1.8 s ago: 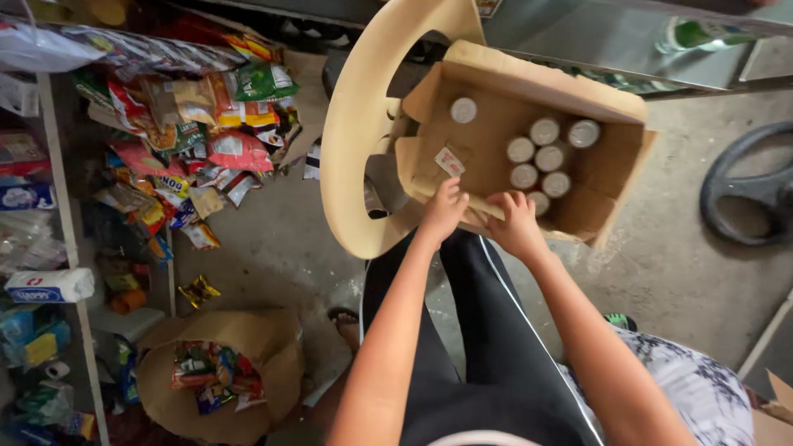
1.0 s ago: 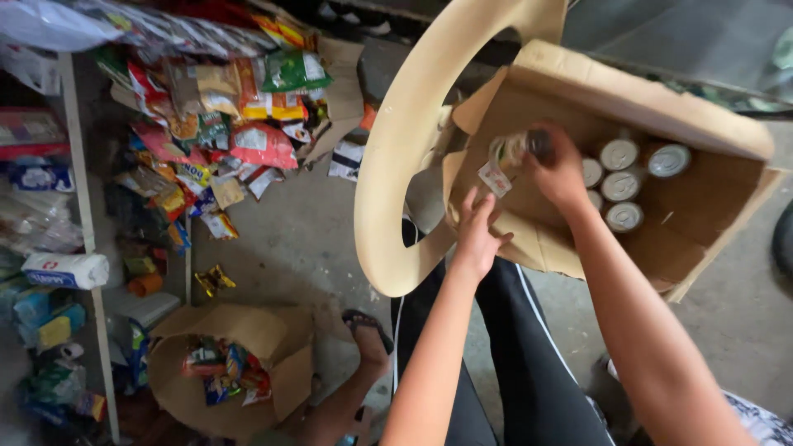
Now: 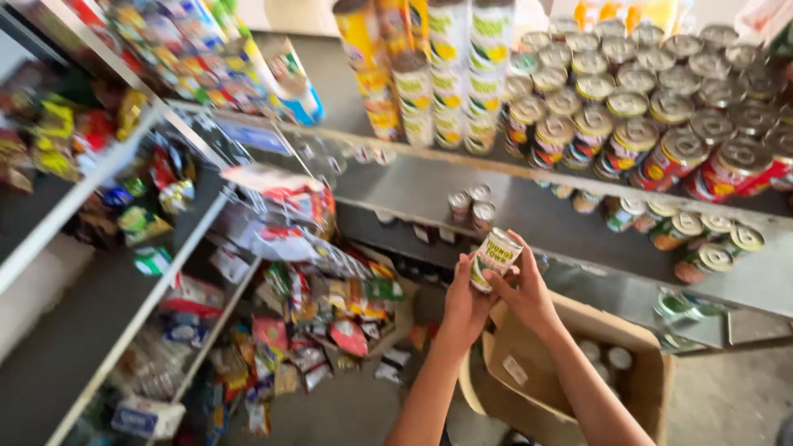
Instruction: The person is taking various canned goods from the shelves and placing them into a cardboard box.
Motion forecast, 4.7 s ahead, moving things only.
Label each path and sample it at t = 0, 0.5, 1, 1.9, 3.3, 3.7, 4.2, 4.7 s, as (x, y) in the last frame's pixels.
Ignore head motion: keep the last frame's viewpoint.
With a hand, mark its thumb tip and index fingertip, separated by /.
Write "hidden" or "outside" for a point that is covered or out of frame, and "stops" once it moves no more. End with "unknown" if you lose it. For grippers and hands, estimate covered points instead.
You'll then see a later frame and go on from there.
white Young's Town can: (494, 259) (420, 109) (387, 46) (391, 45) (400, 46) stops
stack of white Young's Town cans: (415, 102) (415, 102) (404, 114) (401, 107) (393, 114) stops
left hand: (461, 259)/(485, 251) (404, 139)/(382, 87) (398, 125)/(375, 78) (402, 128)/(370, 78) (373, 129)/(338, 99) (387, 126)/(368, 98) (386, 120)/(362, 90) (382, 118)/(350, 91)
right hand: (488, 274)/(508, 233) (400, 137)/(431, 72) (373, 68)/(380, 27) (380, 45)/(385, 26) (404, 132)/(392, 106) (371, 164)/(362, 128) (366, 167)/(364, 130) (405, 177)/(394, 161)

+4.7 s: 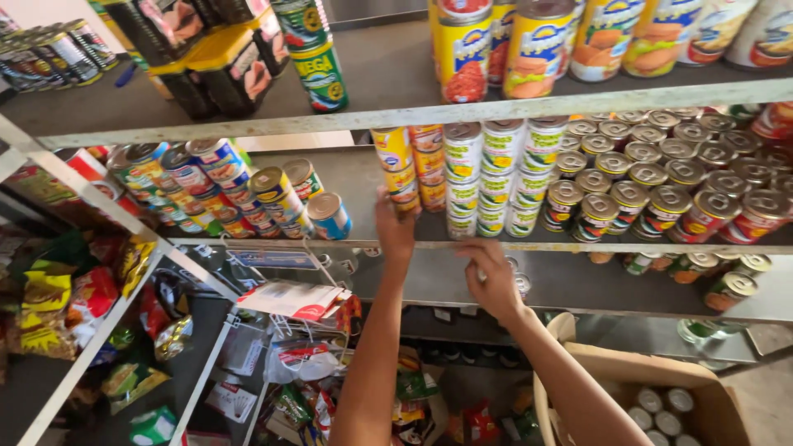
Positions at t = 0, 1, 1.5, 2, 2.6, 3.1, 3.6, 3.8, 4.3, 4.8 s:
white Young's Town can: (462, 149) (462, 147) (457, 139) (457, 139) (457, 139) (457, 139) (457, 139) (457, 139) (480, 162) (482, 148)
stack of white Young's Town cans: (462, 208) (466, 203) (458, 201) (458, 201) (458, 201) (458, 201) (458, 201) (458, 201) (479, 219) (481, 211)
stack of white Young's Town cans: (497, 178) (528, 175) (515, 174) (506, 178) (498, 167) (500, 165) (497, 161) (498, 161) (532, 203) (532, 203)
stack of white Young's Town cans: (534, 177) (616, 171) (585, 183) (576, 206) (569, 208) (567, 204) (559, 198) (557, 196) (559, 192) (573, 203)
left hand: (418, 207)/(384, 187) (491, 226)/(454, 202) (527, 251)/(510, 217) (525, 239)/(506, 210) (507, 223)/(494, 199) (509, 221)/(498, 194) (507, 220)/(495, 189) (509, 227)/(496, 190) (496, 248)/(492, 238) (495, 232)/(465, 206)
right hand: (472, 264)/(459, 251) (532, 251)/(525, 218) (526, 240)/(516, 214) (528, 235)/(515, 218) (527, 233)/(516, 213) (525, 236)/(514, 212) (521, 235)/(513, 210) (516, 236)/(510, 209) (523, 231)/(512, 199) (530, 230)/(513, 208)

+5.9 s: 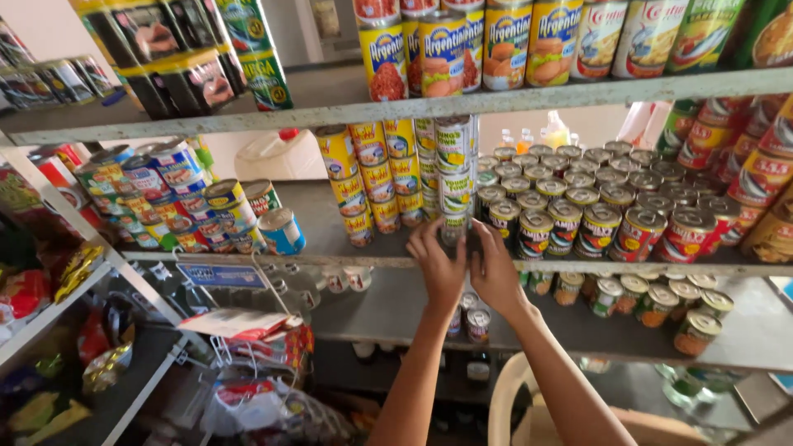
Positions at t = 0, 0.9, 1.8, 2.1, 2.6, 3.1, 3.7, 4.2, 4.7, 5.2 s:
white Young's Town can: (454, 145) hidden hidden hidden hidden hidden hidden (445, 210) stops
stack of white Young's Town cans: (455, 208) hidden hidden hidden hidden hidden hidden (446, 264) stops
small yellow-orange can: hidden outside outside outside outside outside outside (475, 383) (393, 269) (382, 271)
small yellow-orange can: hidden outside outside outside (568, 436) stops
small yellow-orange can: hidden hidden outside (574, 441) (547, 431) outside stops
small yellow-orange can: hidden (627, 435) (590, 429) (582, 419) (550, 429) stops
small yellow-orange can: hidden (652, 438) (613, 428) (604, 412) (573, 420) stops
left hand: (460, 238)/(439, 220) outside outside/(561, 424) outside/(558, 421) outside/(540, 423) outside/(530, 435) outside (445, 370)/(469, 368) (387, 304)/(376, 277) (390, 309)/(372, 282)
right hand: (477, 253)/(476, 218) outside (622, 431)/(618, 436) (610, 424)/(599, 422) outside/(584, 431) outside outside (480, 416)/(478, 393) (380, 285)/(396, 271) (382, 292)/(396, 269)

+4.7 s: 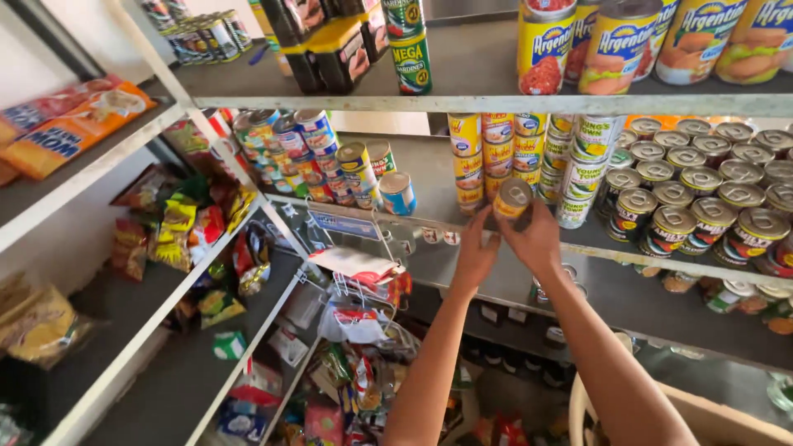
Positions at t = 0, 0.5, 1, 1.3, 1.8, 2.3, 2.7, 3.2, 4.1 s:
small yellow-orange can: (512, 201) (496, 201) (492, 215) stops
small yellow-orange can: (668, 391) (668, 391) (668, 391) (668, 391) (668, 391) (661, 407) (678, 433) (673, 443) (520, 206)
left hand: (497, 236)/(488, 206) (498, 241)/(482, 212) (595, 370)/(607, 345) outside/(661, 434) outside (656, 433)/(642, 418) (649, 436)/(633, 427) (642, 429)/(672, 443) (499, 253)/(474, 225)
right hand: (497, 217)/(516, 203) (495, 223)/(513, 200) (619, 354)/(609, 338) (685, 443)/(673, 423) outside (662, 429)/(659, 390) (687, 430)/(697, 423) (688, 445)/(674, 429) (498, 226)/(525, 196)

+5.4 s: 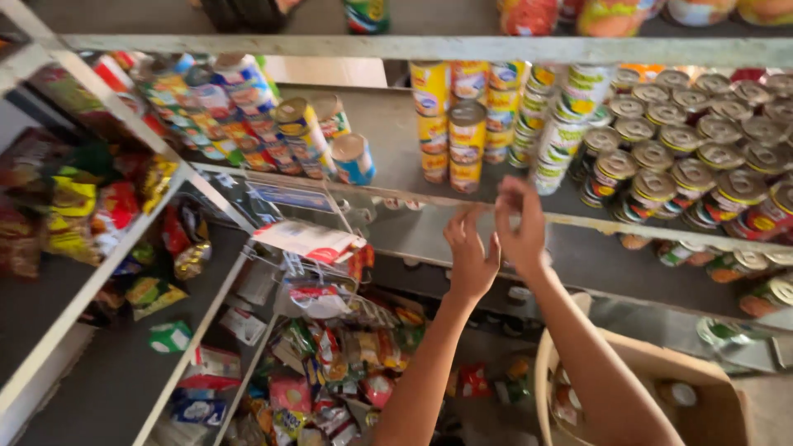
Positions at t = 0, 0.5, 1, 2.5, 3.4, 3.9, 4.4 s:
small yellow-orange can: (628, 344) (628, 344) (628, 344) (633, 394) (542, 217) (493, 115) (479, 116)
left hand: (495, 236)/(480, 205) (607, 350)/(605, 330) (615, 399)/(606, 383) (603, 384)/(635, 392) (502, 239)/(498, 223) (497, 204)/(462, 156) (499, 205)/(461, 159)
right hand: (496, 202)/(509, 182) (622, 343)/(618, 331) (645, 404)/(637, 391) (649, 407)/(646, 378) (526, 249)/(542, 218) (473, 137)/(500, 109) (472, 154)/(495, 110)

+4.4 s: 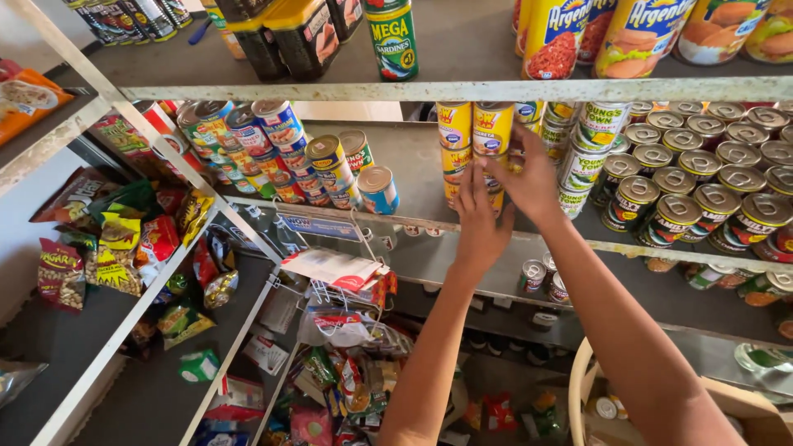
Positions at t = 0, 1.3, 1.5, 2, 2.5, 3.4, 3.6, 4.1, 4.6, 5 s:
small yellow-orange can: (492, 128) (496, 131) (510, 127) stops
small yellow-orange can: (605, 408) (605, 408) (605, 408) (605, 408) (605, 408) (615, 348) (629, 358) (675, 409) (608, 314) (558, 204)
left hand: (510, 206)/(476, 164) (504, 225)/(474, 188) (509, 234)/(483, 201) (625, 324)/(627, 303) (696, 431)/(687, 408) (655, 405)/(627, 384) (649, 399)/(621, 382) (684, 404)/(677, 403) (607, 328)/(606, 318) (562, 257)/(552, 219)
right hand: (486, 160)/(506, 122) (500, 203)/(504, 177) (511, 231)/(521, 197) (647, 321)/(638, 304) (724, 431)/(713, 409) (643, 373)/(624, 345) (645, 371)/(639, 351) (723, 402)/(713, 387) (629, 347)/(629, 316) (558, 227)/(580, 201)

